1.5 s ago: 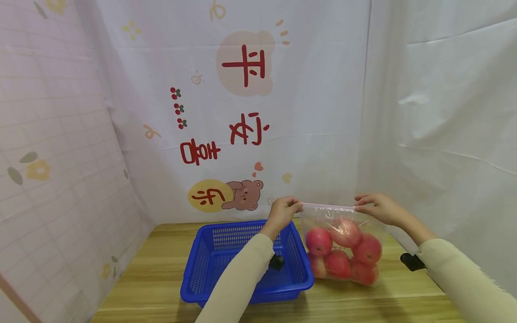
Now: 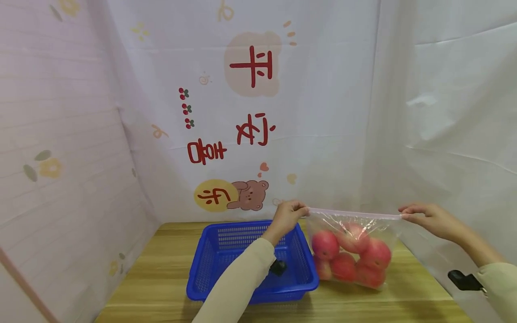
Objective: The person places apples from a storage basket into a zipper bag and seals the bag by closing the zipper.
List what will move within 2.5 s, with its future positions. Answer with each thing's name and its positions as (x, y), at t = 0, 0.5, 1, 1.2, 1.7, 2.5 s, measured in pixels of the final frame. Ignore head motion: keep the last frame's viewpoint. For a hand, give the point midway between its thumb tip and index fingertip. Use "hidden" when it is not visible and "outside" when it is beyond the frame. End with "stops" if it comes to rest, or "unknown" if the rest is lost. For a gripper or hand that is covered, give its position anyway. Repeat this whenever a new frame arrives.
clear zipper bag of apples: (352, 249) (365, 256) (368, 269) (363, 263) (357, 256) (349, 261)
left hand: (311, 211) (321, 222) (320, 227) (319, 220) (313, 211) unknown
right hand: (405, 217) (423, 220) (421, 222) (411, 219) (394, 209) unknown

